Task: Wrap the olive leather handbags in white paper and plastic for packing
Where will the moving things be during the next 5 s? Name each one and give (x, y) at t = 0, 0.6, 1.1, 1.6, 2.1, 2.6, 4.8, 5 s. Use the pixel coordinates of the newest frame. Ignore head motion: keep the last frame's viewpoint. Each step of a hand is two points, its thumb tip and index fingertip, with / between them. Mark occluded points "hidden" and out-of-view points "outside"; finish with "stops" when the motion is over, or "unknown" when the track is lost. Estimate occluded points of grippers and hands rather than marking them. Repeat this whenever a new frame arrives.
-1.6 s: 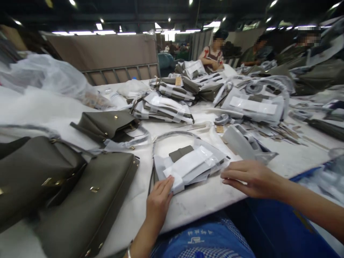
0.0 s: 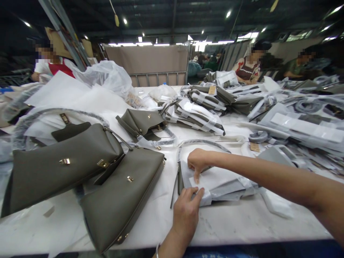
olive handbag wrapped in white paper: (216, 178) (214, 179) (213, 178) (214, 179) (219, 180) (220, 179) hidden (240, 182)
coiled strap in plastic: (259, 136) (259, 136) (259, 136) (259, 136) (259, 136) (259, 136) hidden (286, 133)
piece of clear tape: (196, 183) (194, 174) (193, 170) (195, 174) hidden hidden hidden hidden
left hand: (197, 197)/(204, 189) (196, 197)/(205, 191) (197, 197)/(205, 191) (194, 201)/(206, 191) (207, 198)/(208, 187) (190, 169)/(179, 159) unknown
right hand: (196, 183)/(197, 171) (189, 167)/(190, 167) (185, 162)/(189, 165) (191, 166)/(190, 166) (235, 171)/(232, 161) (263, 172)/(258, 159) unknown

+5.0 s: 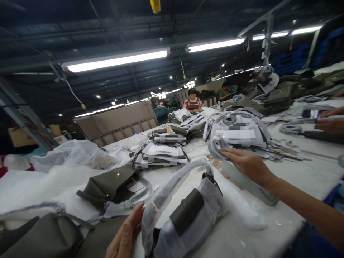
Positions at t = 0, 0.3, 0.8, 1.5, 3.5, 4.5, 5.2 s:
olive handbag wrapped in white paper: (188, 215) (180, 245) outside outside hidden (178, 245) outside
coiled strap in plastic: (217, 148) (211, 207) (176, 200) (172, 209) hidden (164, 208) (165, 213)
left hand: (125, 220)/(139, 203) (146, 204)/(160, 196) (170, 198)/(168, 195) (172, 201)/(177, 206) unknown
right hand: (229, 156)/(221, 153) (239, 228)/(225, 228) (190, 220)/(177, 214) (191, 223)/(178, 219) (259, 173)/(253, 171) unknown

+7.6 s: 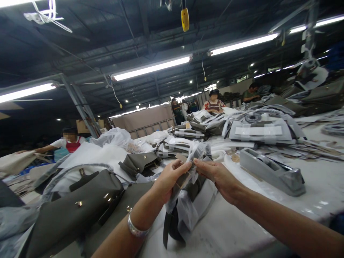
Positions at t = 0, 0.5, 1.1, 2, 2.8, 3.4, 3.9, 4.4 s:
olive handbag wrapped in white paper: (192, 201) (191, 203) (193, 205) (200, 203) (200, 191) (200, 187) (200, 189) (199, 190)
small paper strip: (192, 169) (207, 170) (193, 166) (192, 168) (189, 168) stops
piece of clear tape: hidden hidden hidden hidden hidden (277, 162) (304, 181) (277, 188)
left hand: (193, 162)/(192, 163) (192, 162)/(191, 161) (194, 166)/(194, 160) (189, 176)/(188, 163) (192, 170)/(188, 166) (191, 170)/(187, 165) (190, 170)/(184, 164) (192, 169)/(189, 166)
right hand: (194, 159)/(189, 167) (205, 160)/(199, 163) (196, 169)/(191, 170) (193, 170)/(195, 174) (230, 164)/(227, 160) (274, 159)/(277, 162) (301, 173)/(304, 178) (284, 184)/(278, 185)

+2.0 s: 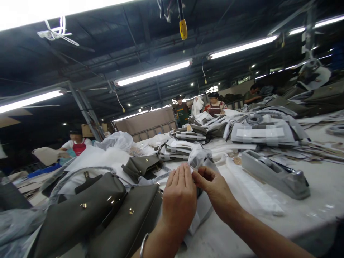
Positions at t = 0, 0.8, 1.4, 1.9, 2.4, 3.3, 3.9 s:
olive handbag wrapped in white paper: (199, 204) (199, 193) (200, 189) (199, 190) (198, 192) (196, 205) (198, 207)
coiled strap in plastic: hidden (189, 170) (188, 172) (187, 173) (189, 171) (198, 179) (200, 178)
small paper strip: (191, 170) (188, 170) (188, 171) (186, 170) (189, 169) (195, 176) (196, 179)
piece of clear tape: hidden hidden (278, 164) (306, 183) (277, 190) (199, 181) (198, 180)
left hand: (189, 178)/(188, 165) (191, 172)/(188, 168) (190, 172)/(187, 167) (189, 172)/(184, 167) (192, 171)/(189, 168) (198, 182)/(196, 178) (197, 185)/(196, 182)
right hand: (192, 172)/(195, 176) (230, 166)/(226, 162) (275, 160)/(278, 164) (302, 175)/(306, 180) (283, 186)/(279, 187) (198, 179)/(202, 190) (206, 186)/(202, 192)

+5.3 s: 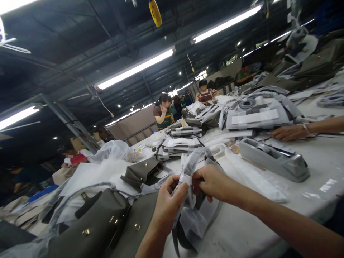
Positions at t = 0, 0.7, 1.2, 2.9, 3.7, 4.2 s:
olive handbag wrapped in white paper: (200, 206) (200, 196) (199, 186) (194, 174) stops
coiled strap in plastic: (189, 185) (191, 187) (189, 182) (190, 169) stops
small paper strip: (185, 179) (188, 180) (188, 178) (187, 161) stops
brown hang tag with string: (235, 148) (235, 148) (235, 148) (225, 139) (220, 173) (224, 187)
left hand: (186, 182)/(187, 182) (189, 181)/(186, 179) (196, 187)/(176, 166) (202, 177)/(205, 169) (222, 178)/(217, 165) (219, 177)/(224, 180)
right hand: (198, 188)/(193, 194) (197, 178)/(197, 161) (188, 169)/(186, 162) (224, 135)/(226, 138) (218, 170)/(218, 172) (225, 182)/(221, 169)

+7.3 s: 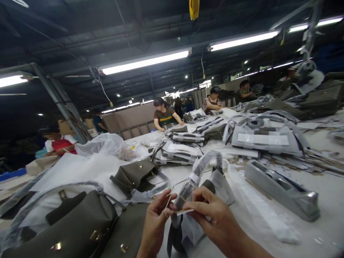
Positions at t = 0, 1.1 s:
brown hang tag with string: (184, 211) (171, 219)
left hand: (171, 208)/(169, 191) (162, 217)/(154, 204)
right hand: (188, 210)/(181, 209) (186, 210)/(181, 195)

